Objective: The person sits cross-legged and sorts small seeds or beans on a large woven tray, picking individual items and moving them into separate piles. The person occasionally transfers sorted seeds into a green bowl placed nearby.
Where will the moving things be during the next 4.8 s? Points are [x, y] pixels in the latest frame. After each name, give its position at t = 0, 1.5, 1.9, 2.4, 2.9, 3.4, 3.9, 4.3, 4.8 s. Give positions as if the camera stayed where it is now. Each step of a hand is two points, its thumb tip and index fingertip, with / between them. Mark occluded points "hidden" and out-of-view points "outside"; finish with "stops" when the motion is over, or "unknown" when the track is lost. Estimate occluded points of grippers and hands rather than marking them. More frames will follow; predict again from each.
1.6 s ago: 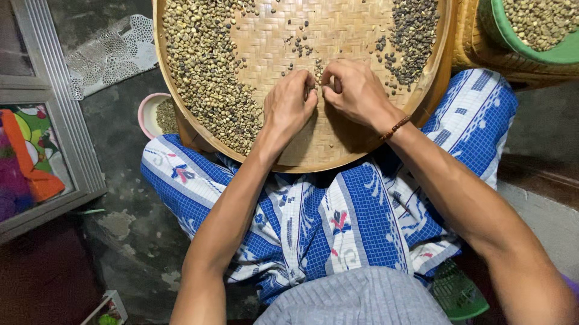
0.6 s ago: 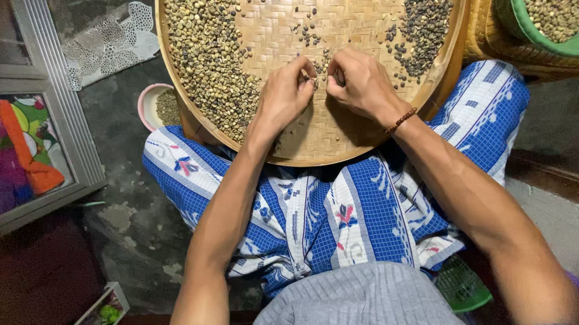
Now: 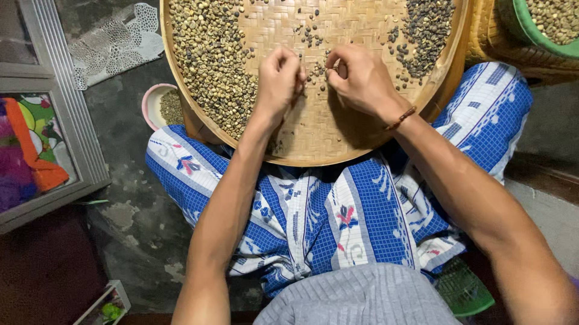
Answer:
left hand: [300, 58]/[299, 64] [316, 84]/[313, 81] [300, 61]/[303, 67] [314, 79]/[312, 76] [294, 58]/[296, 63] [312, 68]/[315, 65] [293, 48]/[298, 55] [311, 57]/[312, 52] [304, 45]/[304, 47]
right hand: [333, 71]/[334, 67] [357, 56]/[358, 53] [330, 70]/[335, 67] [351, 50]/[354, 48] [330, 68]/[333, 64] [361, 36]/[363, 31] [342, 64]/[348, 62] [340, 56]/[344, 56] [334, 62]/[337, 59]

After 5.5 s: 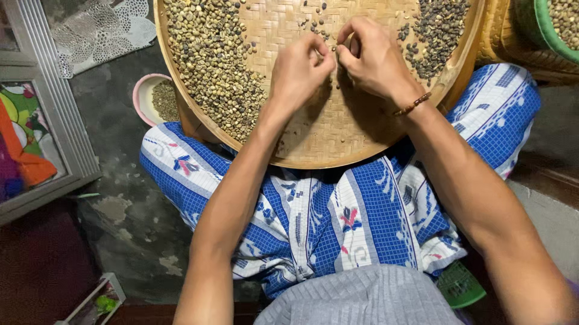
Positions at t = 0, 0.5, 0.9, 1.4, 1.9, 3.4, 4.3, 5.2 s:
handful of pale coffee beans: hidden hidden [297, 64] [288, 60] hidden hidden [353, 65] outside
left hand: [325, 54]/[321, 54] [310, 67]/[306, 64] [312, 56]/[310, 60] [308, 59]/[303, 64] [310, 68]/[306, 72] [321, 78]/[318, 75] [360, 39]/[367, 61] outside
right hand: [342, 46]/[347, 41] [367, 26]/[372, 24] [350, 58]/[351, 56] [349, 47]/[354, 43] [339, 65]/[342, 62] [361, 48]/[365, 45] [391, 58]/[394, 64] outside

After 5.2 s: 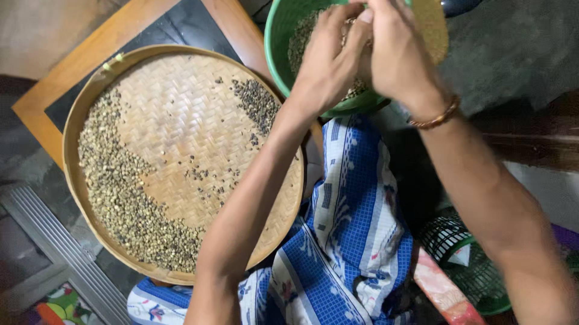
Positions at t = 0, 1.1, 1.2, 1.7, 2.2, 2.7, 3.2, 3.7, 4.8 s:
small heap of mixed coffee beans: hidden hidden hidden hidden hidden hidden [121, 160] [120, 163] [177, 177]
left hand: [365, 17]/[361, 1] [163, 185]/[172, 182] [161, 185]/[172, 181] [159, 188]/[171, 177] [175, 184]/[183, 163] [162, 187]/[165, 169] [125, 194]/[120, 176] [119, 181]/[115, 157] [160, 171]/[180, 150]
right hand: [359, 20]/[353, 5] [209, 138]/[209, 99] [210, 140]/[210, 102] [199, 165]/[200, 122] [207, 183]/[198, 144] [195, 176]/[191, 134] [175, 170]/[165, 131] [140, 166]/[118, 148] [157, 135]/[147, 112]

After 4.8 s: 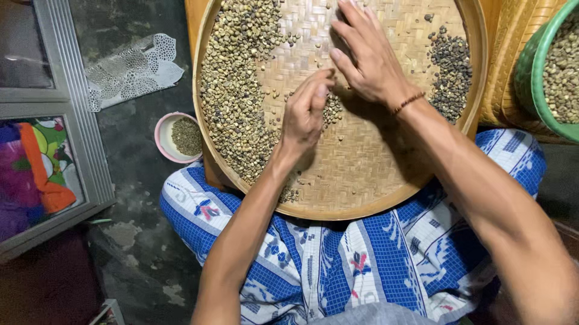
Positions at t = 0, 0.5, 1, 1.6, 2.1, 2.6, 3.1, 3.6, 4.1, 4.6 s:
small heap of mixed coffee beans: [327, 107] [324, 109] [339, 120] [351, 100] [344, 108] stops
left hand: [321, 88]/[332, 81] [322, 98]/[315, 76] [309, 85]/[321, 60] [336, 117]/[332, 87] [325, 146]/[320, 136] [336, 141]/[331, 134] [313, 115]/[315, 119] [328, 131]/[323, 129] [321, 117]/[321, 116] [337, 134]/[333, 131]
right hand: [334, 50]/[334, 20] [332, 127]/[324, 97] [337, 141]/[355, 92] [348, 108]/[365, 71] [354, 133]/[344, 122] [353, 134]/[354, 131] [348, 139]/[355, 137] [352, 125]/[356, 123] [356, 134]/[360, 133] [356, 131]/[356, 123]

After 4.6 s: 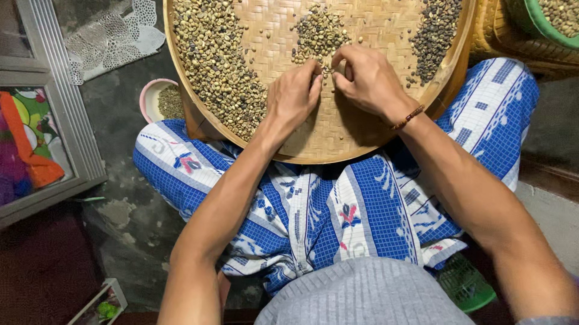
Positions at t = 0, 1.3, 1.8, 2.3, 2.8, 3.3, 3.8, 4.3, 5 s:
left hand: [320, 76]/[315, 73] [303, 54]/[307, 60] [318, 76]/[314, 74] [310, 58]/[308, 63] [326, 85]/[325, 84] [319, 75]/[319, 68] [322, 70]/[322, 71] [322, 71]/[319, 67] [320, 66]/[317, 71]
right hand: [339, 72]/[339, 62] [338, 72]/[338, 69] [340, 66]/[343, 64] [356, 78]/[358, 73] [350, 72]/[353, 68] [352, 71]/[358, 68] [352, 51]/[351, 41] [352, 65]/[348, 57] [356, 53]/[356, 52]

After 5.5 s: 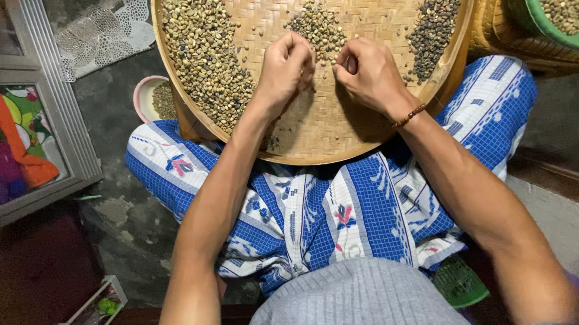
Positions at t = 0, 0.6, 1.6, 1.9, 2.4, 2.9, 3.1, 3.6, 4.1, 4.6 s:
left hand: [310, 48]/[311, 52] [323, 79]/[318, 78] [317, 62]/[316, 60] [322, 63]/[318, 66] [325, 43]/[323, 51] [320, 54]/[320, 62] [316, 50]/[316, 52] [325, 64]/[322, 68] [324, 70]/[318, 66] [326, 73]/[322, 75]
right hand: [340, 66]/[345, 64] [345, 61]/[343, 55] [337, 65]/[340, 63] [342, 60]/[343, 58] [336, 59]/[340, 56] [353, 53]/[350, 46] [343, 63]/[339, 55] [344, 61]/[346, 53] [355, 45]/[358, 45] [356, 61]/[357, 60]

